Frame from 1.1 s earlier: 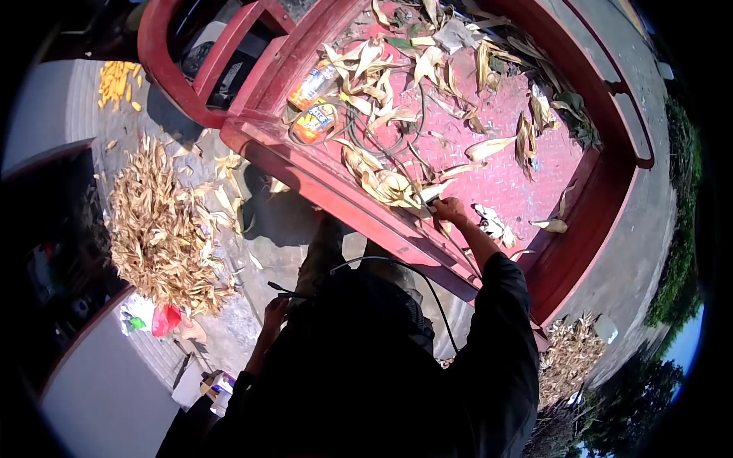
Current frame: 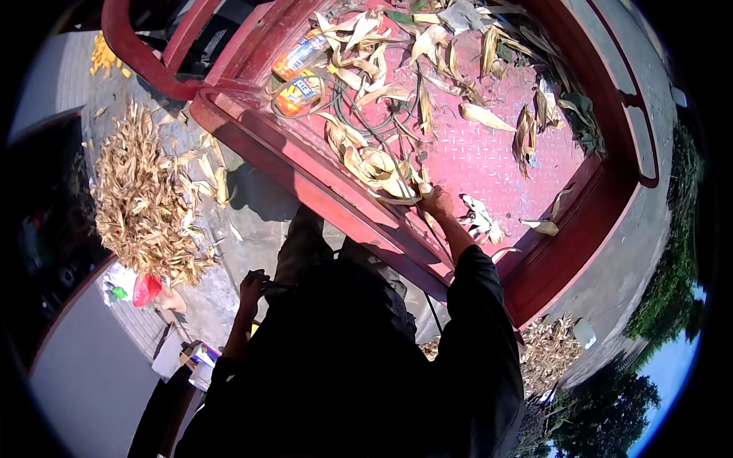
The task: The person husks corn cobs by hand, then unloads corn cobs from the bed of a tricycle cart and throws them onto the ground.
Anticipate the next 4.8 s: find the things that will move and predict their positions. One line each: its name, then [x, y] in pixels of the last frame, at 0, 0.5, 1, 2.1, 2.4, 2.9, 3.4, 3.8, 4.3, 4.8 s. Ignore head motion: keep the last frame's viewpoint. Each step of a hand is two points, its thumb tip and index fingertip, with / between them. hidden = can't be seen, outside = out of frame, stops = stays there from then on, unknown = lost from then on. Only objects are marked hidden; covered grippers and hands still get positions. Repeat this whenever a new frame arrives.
corn cob in pale husk: [396, 183] [450, 181] [108, 225] hidden hidden hidden hidden hidden hidden hidden
bunch of corn cobs in husks: [357, 160] [357, 160] [357, 160] [357, 160] [357, 160] [365, 148] [393, 172] [350, 161] [326, 143] [371, 147]
left hand: [261, 275]/[263, 270] [262, 268]/[267, 267] [240, 272]/[246, 268] [241, 270]/[243, 268] [276, 291]/[276, 287] [269, 298]/[269, 295] [255, 275]/[257, 272] [267, 293]/[270, 291] [275, 296]/[277, 294] [274, 280]/[272, 279]
right hand: [421, 196]/[435, 191] [452, 178]/[449, 166] [88, 245]/[99, 228] [397, 177]/[399, 157] [396, 180]/[403, 146] [384, 166]/[398, 138] [395, 151]/[393, 145] [349, 151]/[344, 146] [321, 142]/[321, 140] [360, 145]/[350, 141]

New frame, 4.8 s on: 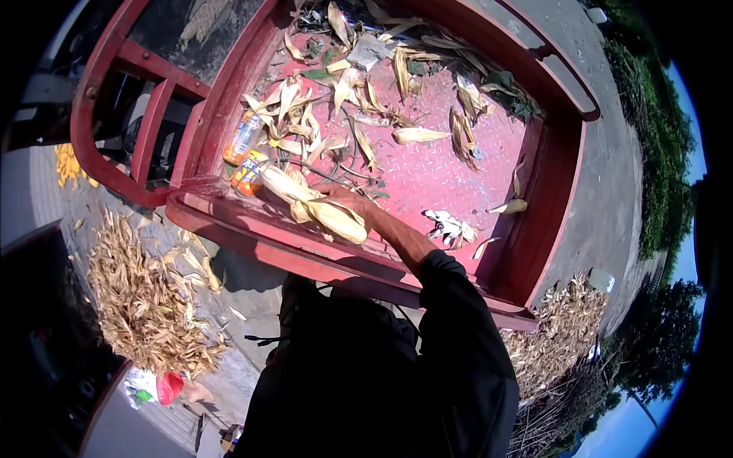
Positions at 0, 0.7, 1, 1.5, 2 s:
bunch of corn cobs in husks: [315, 206] [221, 235] [206, 276] [175, 300] [138, 287]
left hand: [283, 343]/[281, 343] [278, 338]/[273, 338] [264, 353]/[267, 356] [262, 373]/[265, 372] [254, 366]/[258, 365]
right hand: [311, 205]/[302, 205] [214, 269]/[202, 244] [179, 303]/[173, 290] [155, 310]/[159, 311] [124, 297]/[129, 301]

